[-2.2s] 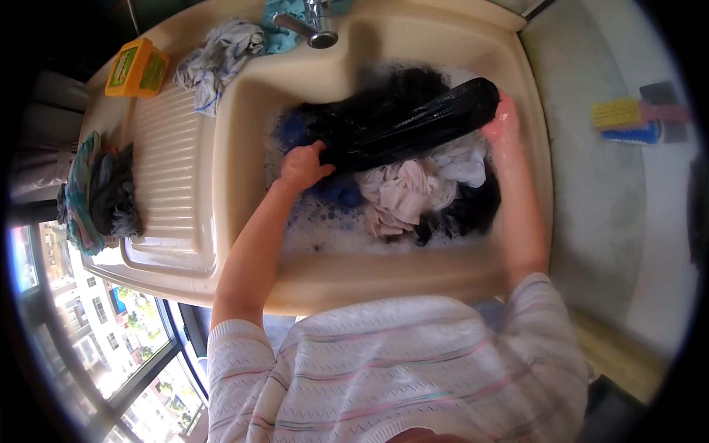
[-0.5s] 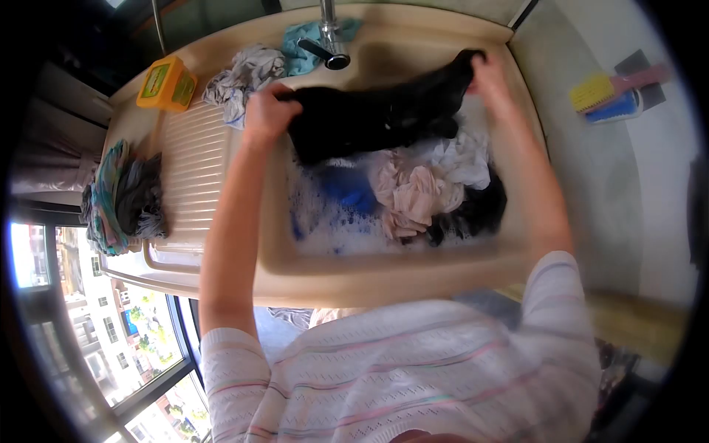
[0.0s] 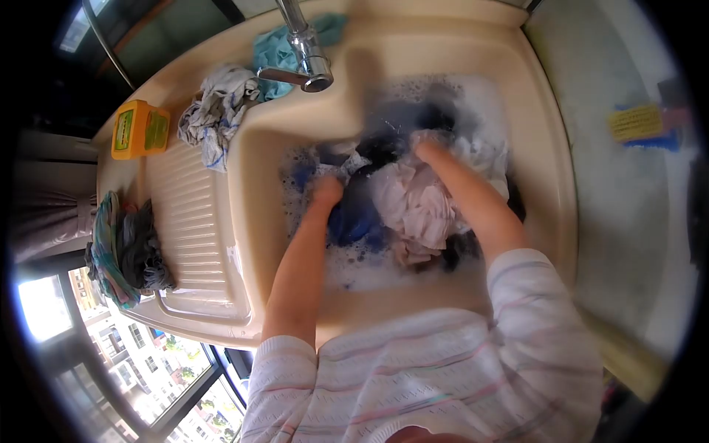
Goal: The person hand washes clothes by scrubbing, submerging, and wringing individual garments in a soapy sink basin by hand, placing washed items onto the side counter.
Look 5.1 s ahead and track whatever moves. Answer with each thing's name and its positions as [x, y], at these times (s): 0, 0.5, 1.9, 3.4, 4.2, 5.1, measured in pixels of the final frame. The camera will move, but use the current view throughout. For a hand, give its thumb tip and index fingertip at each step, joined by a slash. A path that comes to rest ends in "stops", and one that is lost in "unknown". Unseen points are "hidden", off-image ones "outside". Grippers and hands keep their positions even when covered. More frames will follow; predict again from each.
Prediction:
black garment: [382, 146] [385, 151] [367, 197] [366, 196] [394, 124] [330, 204]
left hand: [329, 178]/[331, 172] [238, 150]/[251, 132] [280, 203]/[302, 197] [347, 218]/[346, 205] [345, 199]/[348, 189] [334, 170]/[336, 161]
right hand: [419, 143]/[419, 143] [538, 69]/[538, 61] [459, 121]/[468, 127] [388, 202]/[374, 179] [429, 81]/[416, 59] [321, 195]/[321, 179]

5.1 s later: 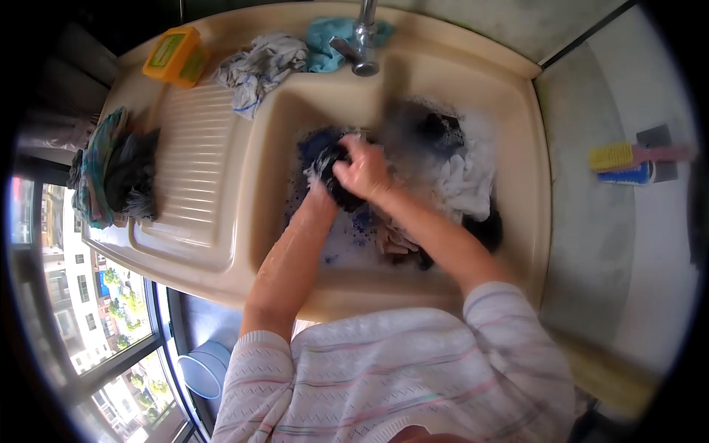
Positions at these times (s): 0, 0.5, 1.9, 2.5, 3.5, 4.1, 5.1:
black garment: [339, 175] [382, 133] [393, 146] [386, 146] [378, 151] [297, 141] [153, 180]
beige garment with R patch: [397, 235] [397, 235] [397, 235] [397, 235] [397, 235] [397, 235] [395, 175]
left hand: [350, 148]/[353, 142] [364, 148]/[362, 142] [374, 141]/[395, 158] [364, 138]/[378, 138] [395, 178]/[393, 170] [292, 117]/[291, 105] [372, 207]/[363, 135]
right hand: [337, 162]/[341, 148] [413, 144]/[407, 102] [395, 161]/[381, 150] [405, 124]/[390, 115] [371, 130]/[364, 133] [361, 192]/[353, 174] [391, 173]/[398, 146]

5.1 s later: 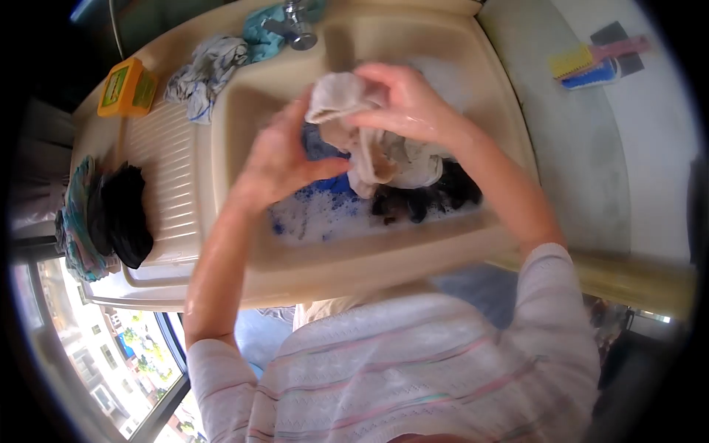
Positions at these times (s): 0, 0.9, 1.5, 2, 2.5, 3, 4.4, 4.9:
beige garment with R patch: [357, 124] [258, 106] [235, 61] [283, 27] [289, 32] [394, 145] [378, 174] [369, 168]
white garment: [415, 164] [416, 170] [446, 119] stops
left hand: [343, 161]/[315, 95] [318, 72]/[294, 26] [272, 26]/[288, 4] outside outside [399, 156]/[413, 121] [378, 97]/[374, 90] [345, 100]/[354, 98]
right hand: [351, 120]/[351, 95] [423, 176]/[424, 176] [401, 146]/[405, 139] [402, 119]/[399, 99] [460, 21]/[457, 17] [440, 71]/[440, 68] [398, 105]/[402, 97] [334, 133]/[339, 128]

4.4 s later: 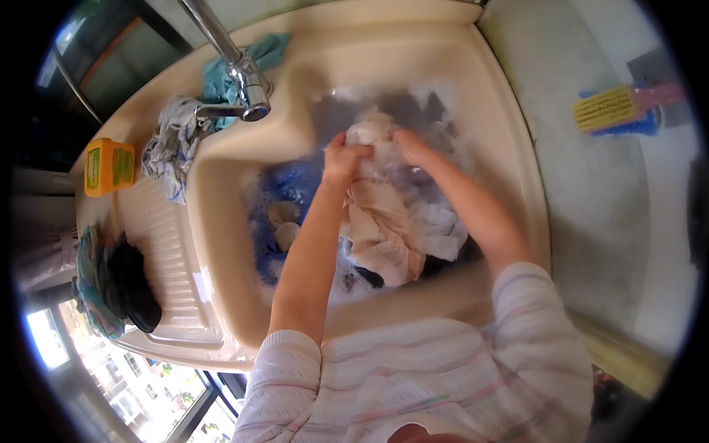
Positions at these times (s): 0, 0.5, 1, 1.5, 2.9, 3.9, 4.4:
beige garment with R patch: [379, 205] [371, 203] [356, 193] [352, 203] [361, 182] [364, 215] [367, 201]
left hand: [360, 146]/[356, 135] [321, 157]/[333, 151] [322, 163]/[326, 166] [308, 164]/[314, 170] [327, 146]/[337, 146] [324, 155]/[337, 151] [360, 170]/[343, 159]
right hand: [389, 143]/[393, 131] [307, 210]/[312, 202] [394, 102]/[393, 110] [430, 192]/[438, 194] [404, 104]/[408, 110] [336, 166]/[340, 164] [390, 116]/[401, 107]

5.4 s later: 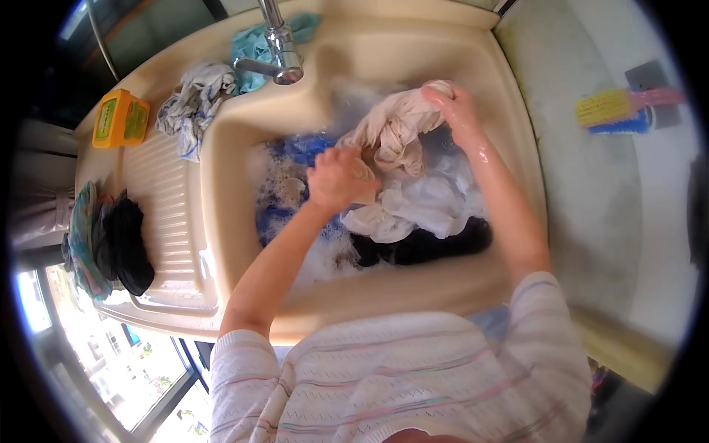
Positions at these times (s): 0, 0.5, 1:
beige garment with R patch: [390, 133] [365, 166] [369, 193]
left hand: [358, 170]/[346, 151] [256, 147]/[261, 144] [286, 159]/[283, 165]
right hand: [426, 89]/[425, 89] [481, 179]/[475, 167] [400, 151]/[404, 143]

